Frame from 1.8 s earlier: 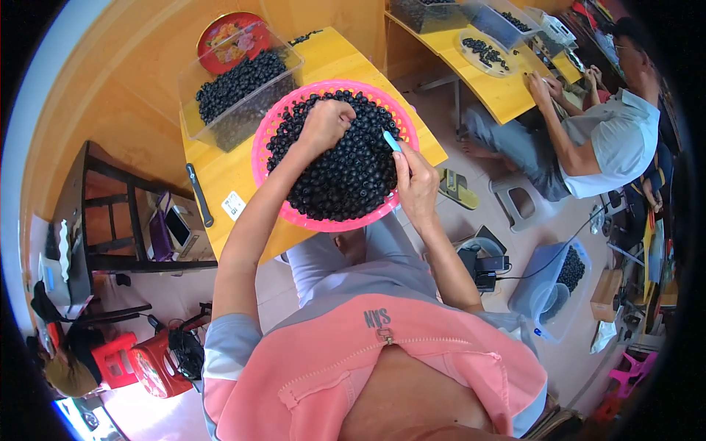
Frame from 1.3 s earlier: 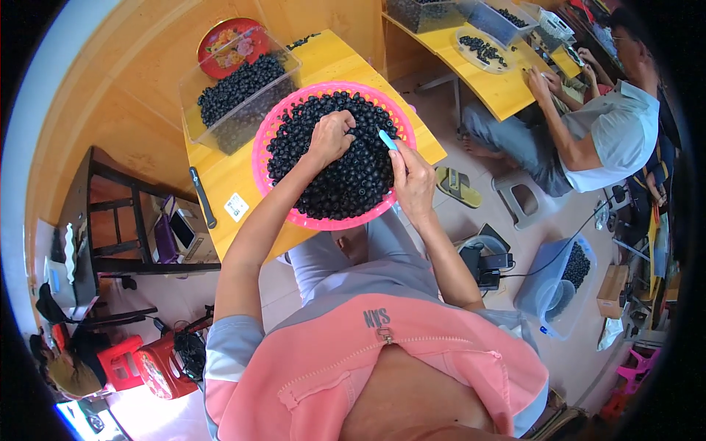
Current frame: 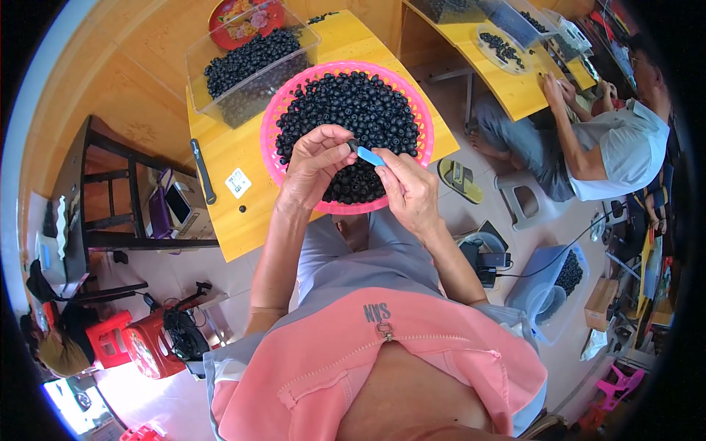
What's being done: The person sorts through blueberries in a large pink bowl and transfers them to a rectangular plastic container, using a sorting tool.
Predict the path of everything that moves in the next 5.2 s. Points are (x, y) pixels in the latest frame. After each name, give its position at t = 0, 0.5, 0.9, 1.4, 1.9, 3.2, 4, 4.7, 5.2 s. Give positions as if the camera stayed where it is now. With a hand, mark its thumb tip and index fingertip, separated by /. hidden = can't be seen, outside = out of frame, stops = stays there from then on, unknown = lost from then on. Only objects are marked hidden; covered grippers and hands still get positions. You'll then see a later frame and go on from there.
light blue sorting tool: (371, 157) (376, 149) (388, 147) (381, 143) (414, 124) (379, 153) (412, 140) (400, 137) (414, 131)
left hand: (345, 146)/(345, 135) (340, 157)/(342, 149) (337, 148)/(337, 139) (257, 58)/(256, 49) (363, 102)/(364, 94) (350, 141)/(352, 129) (342, 157)/(344, 148) (254, 37)/(254, 29) (383, 118)/(386, 105)
right hand: (379, 170)/(379, 153) (388, 161)/(388, 147) (395, 159)/(395, 143) (393, 155)/(394, 142) (421, 137)/(409, 128) (387, 166)/(388, 148) (415, 152)/(415, 139) (408, 148)/(411, 137) (419, 144)/(419, 136)

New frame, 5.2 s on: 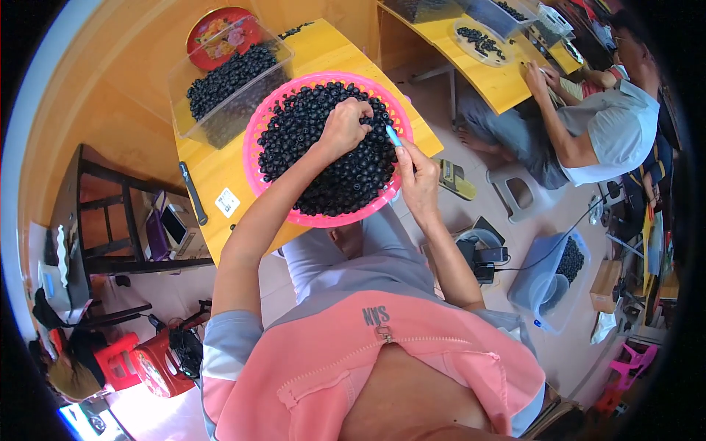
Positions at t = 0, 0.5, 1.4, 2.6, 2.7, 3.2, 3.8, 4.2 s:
light blue sorting tool: (394, 137) (386, 143) (358, 162) (382, 143) (385, 143) (389, 140) (397, 135) (397, 136)
dark blueberry: hidden (348, 128) hidden (321, 154) (316, 144) hidden hidden hidden
left hand: (364, 125)/(366, 112) (342, 130)/(343, 122) unknown
right hand: (400, 150)/(399, 141) (393, 155)/(392, 144) (368, 175)/(366, 156) (390, 154)/(391, 143) (392, 154)/(393, 142) (397, 152)/(397, 142) (404, 148)/(403, 139) (402, 148)/(401, 139)

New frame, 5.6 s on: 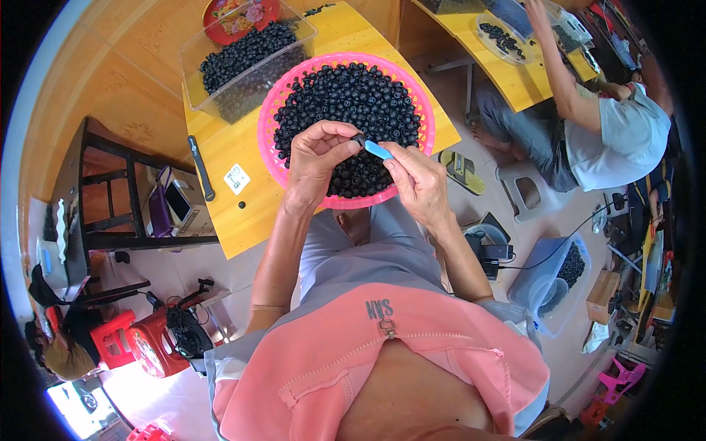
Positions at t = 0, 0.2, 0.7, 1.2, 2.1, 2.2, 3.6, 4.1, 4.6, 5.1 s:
light blue sorting tool: (377, 150) (377, 150) (399, 135) (394, 130) (422, 117) (422, 117) (376, 153) (378, 151) (369, 149) (368, 151)
dark blueberry: (359, 140) (358, 140) (344, 144) (324, 110) hidden hidden hidden hidden hidden hidden
left hand: (356, 146)/(351, 131) (355, 146)/(350, 132) (338, 150)/(337, 138) (313, 110)/(311, 100) (371, 120)/(372, 113) (374, 118)/(372, 113) (347, 142)/(350, 132) (348, 144)/(349, 135) (338, 145)/(340, 136) (338, 148)/(337, 140)
right hand: (387, 164)/(385, 147) (387, 163)/(383, 147) (408, 147)/(407, 134) (404, 142)/(406, 131) (426, 130)/(419, 122) (425, 131)/(418, 122) (386, 165)/(384, 148) (385, 163)/(386, 144) (379, 161)/(380, 143) (380, 159)/(380, 142)

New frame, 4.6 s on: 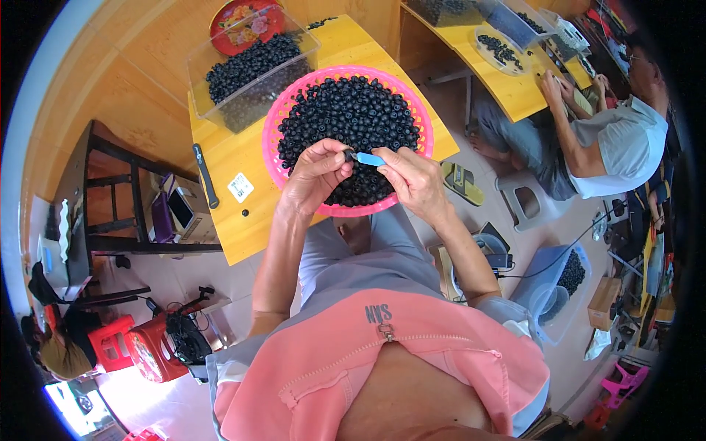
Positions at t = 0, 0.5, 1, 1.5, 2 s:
light blue sorting tool: (370, 160) (368, 161) (401, 135) (392, 134) (399, 124)
left hand: (340, 155)/(341, 147) (340, 158)/(339, 151) (329, 156)/(330, 148) (222, 55)/(226, 47) (220, 241)/(219, 236)
right hand: (379, 171)/(379, 153) (380, 170)/(380, 153) (407, 147)/(409, 135) (400, 146)/(406, 135) (406, 133)/(408, 126)

